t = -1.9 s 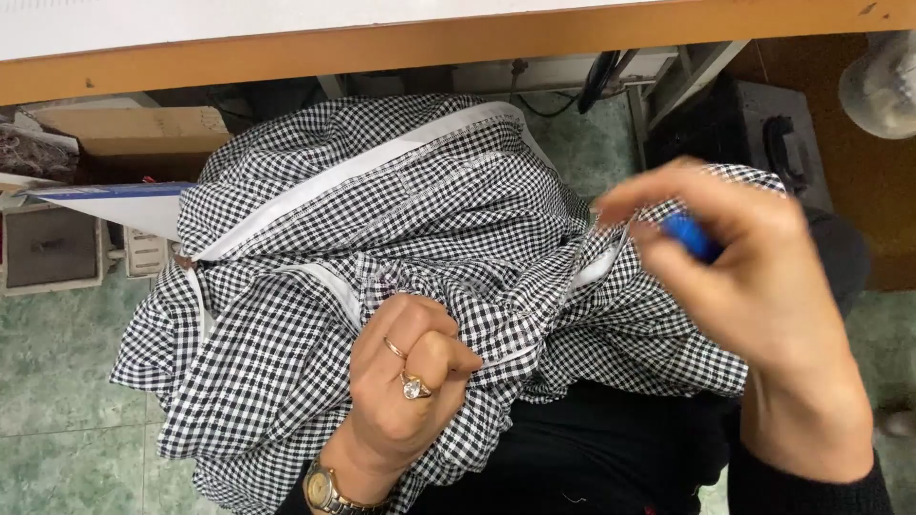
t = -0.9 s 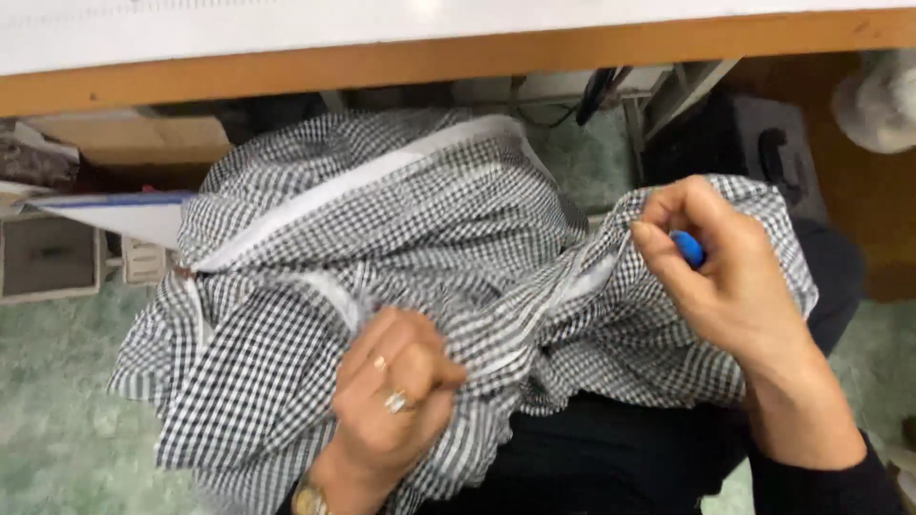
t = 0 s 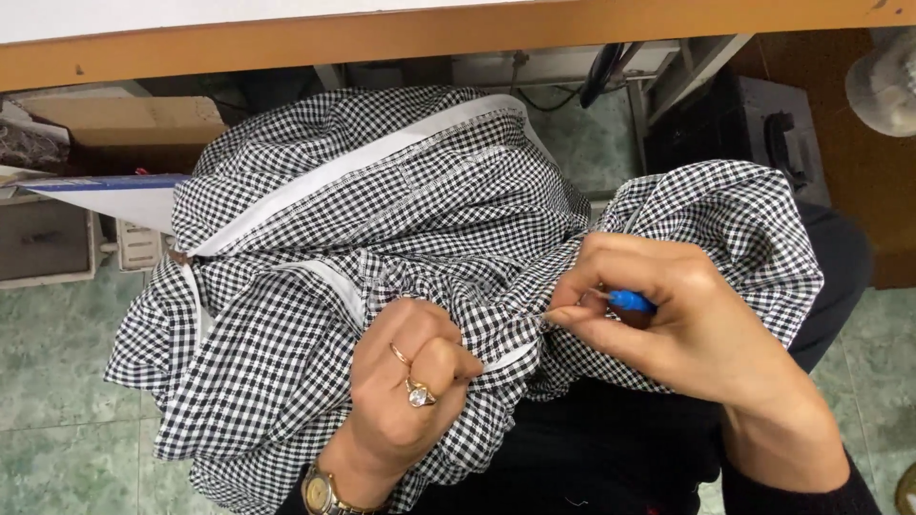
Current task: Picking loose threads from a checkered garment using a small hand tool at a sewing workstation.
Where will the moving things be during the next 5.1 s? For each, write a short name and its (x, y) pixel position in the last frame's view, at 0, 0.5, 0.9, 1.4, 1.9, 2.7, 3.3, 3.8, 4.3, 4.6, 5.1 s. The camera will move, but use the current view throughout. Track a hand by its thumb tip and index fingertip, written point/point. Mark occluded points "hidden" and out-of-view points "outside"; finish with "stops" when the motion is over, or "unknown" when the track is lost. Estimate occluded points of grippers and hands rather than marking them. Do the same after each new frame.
blue-handled seam ripper: (627, 300) (690, 249) (666, 278) (590, 349) (589, 356) (594, 347) (547, 326) (685, 284) (590, 318) (625, 315) (680, 244)
left hand: (441, 327)/(465, 368) (446, 341)/(447, 376) (497, 326)/(499, 344) (469, 304)/(452, 355) (465, 306)/(455, 353) (465, 306)/(455, 353) (466, 314)/(477, 345) (462, 312)/(479, 330) (465, 320)/(487, 325) (463, 318)/(487, 325) (436, 319)/(454, 341)
right hand: (551, 324)/(554, 321) (635, 231)/(647, 244) (603, 286)/(600, 279) (553, 340)/(530, 325) (542, 345)/(530, 330) (549, 330)/(534, 329) (499, 328)/(509, 323) (629, 267)/(635, 262) (518, 323)/(533, 328) (560, 325)/(569, 330) (631, 231)/(635, 243)

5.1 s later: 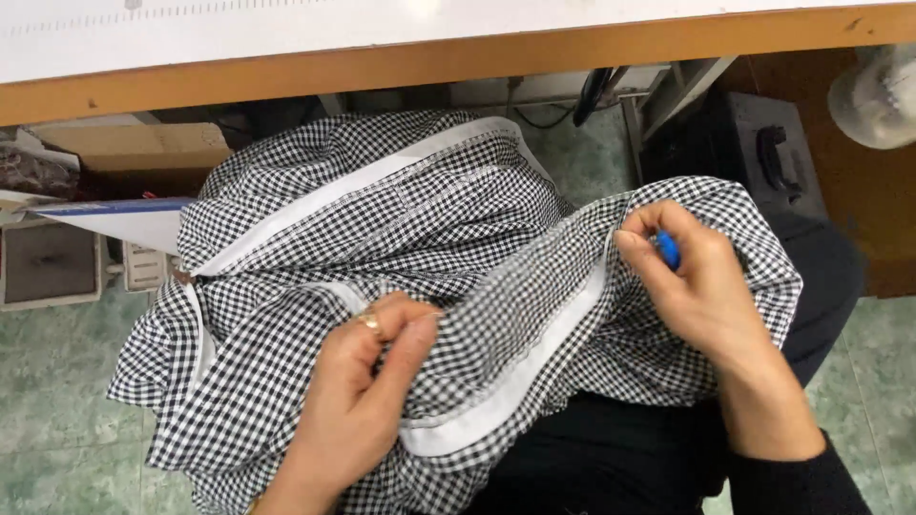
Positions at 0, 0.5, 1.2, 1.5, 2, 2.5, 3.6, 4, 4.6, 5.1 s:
blue-handled seam ripper: (667, 249) (617, 292) (744, 285) (737, 286) (734, 281) (734, 282) (578, 355) (556, 349) (550, 353) (619, 334)
left hand: (430, 320)/(448, 342) (504, 340)/(499, 325) (433, 349)/(434, 295) (476, 339)/(465, 281) (492, 341)/(472, 312) (475, 332)/(474, 320) (481, 317)/(467, 346) (484, 320)/(462, 362) stops
right hand: (620, 237)/(624, 249) (560, 329)/(563, 319) (685, 295)/(688, 288) (681, 293)/(687, 293) (680, 288)/(682, 280) (681, 285)/(681, 278) (521, 345)/(529, 342) (523, 346)/(524, 346) (508, 347)/(512, 350) (589, 325)/(582, 306)

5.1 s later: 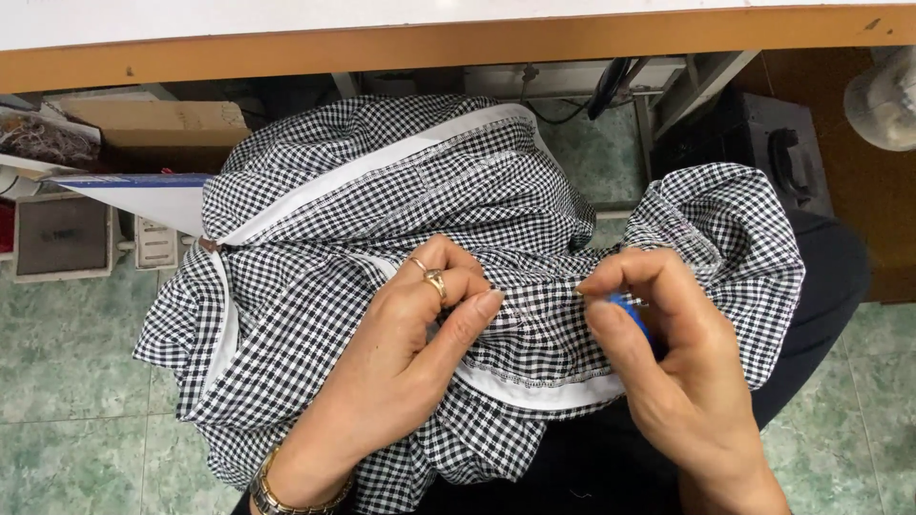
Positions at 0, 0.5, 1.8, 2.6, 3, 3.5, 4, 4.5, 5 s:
blue-handled seam ripper: (627, 315) (608, 364) (604, 361) (608, 368) (607, 369) (603, 366) (597, 356) stops
left hand: (495, 293)/(481, 337) (502, 294)/(495, 336) (504, 311)/(488, 329) (506, 314)/(493, 329) (504, 315)/(489, 328) (503, 316)/(488, 329) (500, 312)/(482, 333) stops
right hand: (598, 305)/(592, 288) (560, 349)/(547, 328) (554, 342)/(544, 329) (555, 347)/(547, 337) (553, 347)/(544, 336) (552, 345)/(542, 336) (559, 332)/(534, 331) (552, 331)/(528, 325) (560, 333)/(531, 318)

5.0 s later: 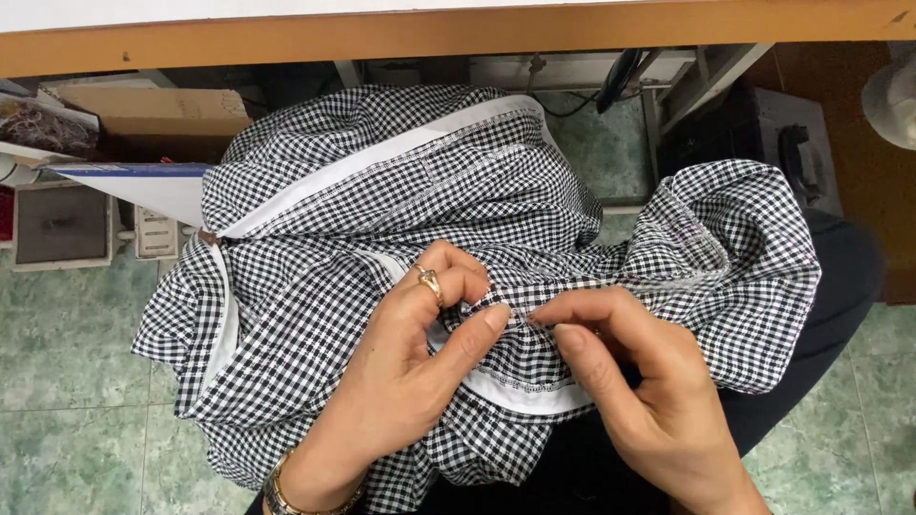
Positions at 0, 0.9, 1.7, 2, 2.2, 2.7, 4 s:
blue-handled seam ripper: (604, 351) (599, 350) (608, 322) (634, 296) (632, 307) (659, 312) (676, 288)
right hand: (567, 332)/(537, 316) (558, 335)/(531, 320) (560, 310)/(551, 284) (589, 288)/(563, 268) (564, 322)/(545, 282) (580, 320)/(581, 310) (621, 273)/(630, 294)

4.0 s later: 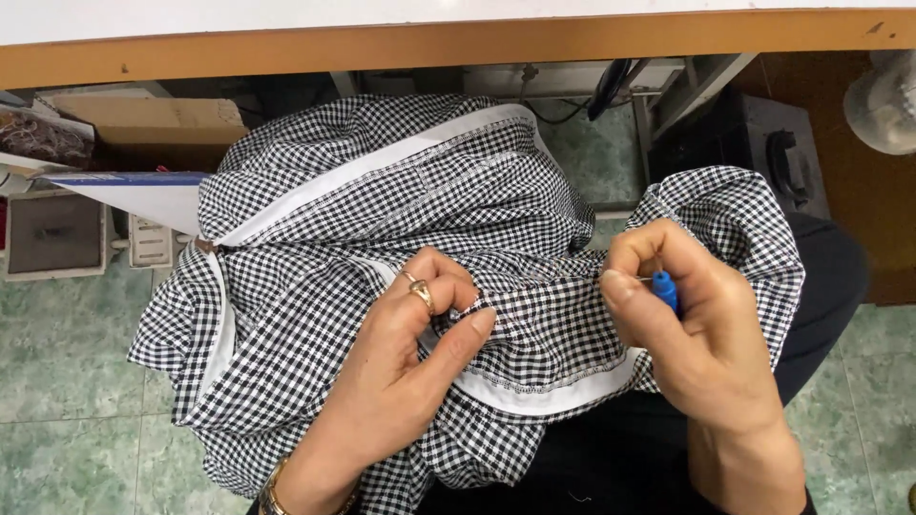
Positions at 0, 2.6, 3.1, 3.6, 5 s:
black-and-white checkered garment: (435, 275) (490, 304) stops
blue-handled seam ripper: (664, 290) (745, 313) (740, 318) (747, 326) (748, 347)
right hand: (611, 277)/(620, 296) (680, 290)/(652, 284) (676, 300)/(650, 291) (679, 306)/(651, 308) (677, 349)/(658, 336)

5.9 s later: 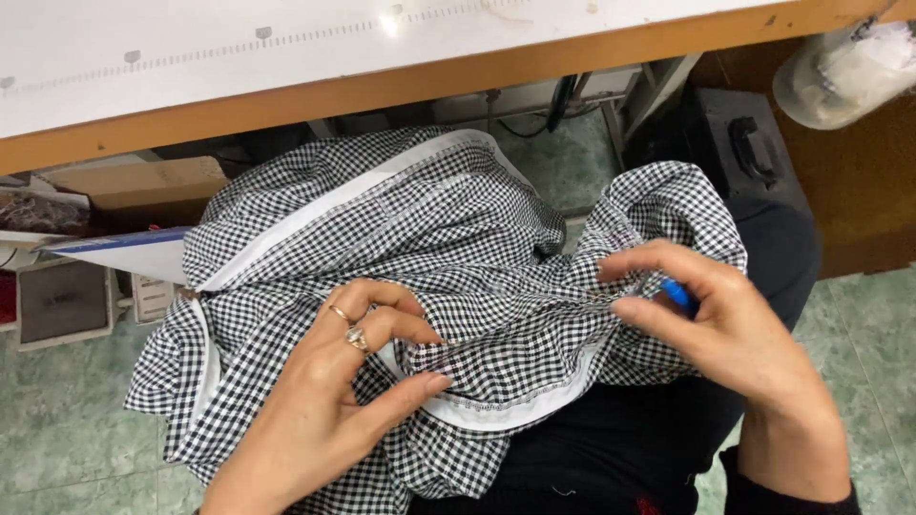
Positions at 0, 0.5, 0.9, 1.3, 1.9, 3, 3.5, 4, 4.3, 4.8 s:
black-and-white checkered garment: (422, 308) (403, 306) (388, 316) (409, 317) (426, 315) (423, 314) (429, 311) (429, 307) (422, 304) (411, 301)
blue-handled seam ripper: (677, 295) outside outside outside outside outside outside outside outside hidden
left hand: (443, 380)/(438, 345) (383, 329)/(411, 320) (359, 356)/(372, 336) (423, 390)/(459, 335) (379, 242)/(382, 269) (522, 392)/(442, 345) (448, 404)/(484, 326) (383, 393)/(431, 330) (327, 396)/(386, 389) (374, 384)/(430, 360)
right hand: (618, 301)/(603, 272) outside outside (605, 400)/(610, 298) (624, 229)/(628, 264) (605, 252)/(601, 203) (606, 250)/(593, 246) (571, 254)/(571, 239) (660, 234)/(647, 230) (648, 254)/(652, 204)

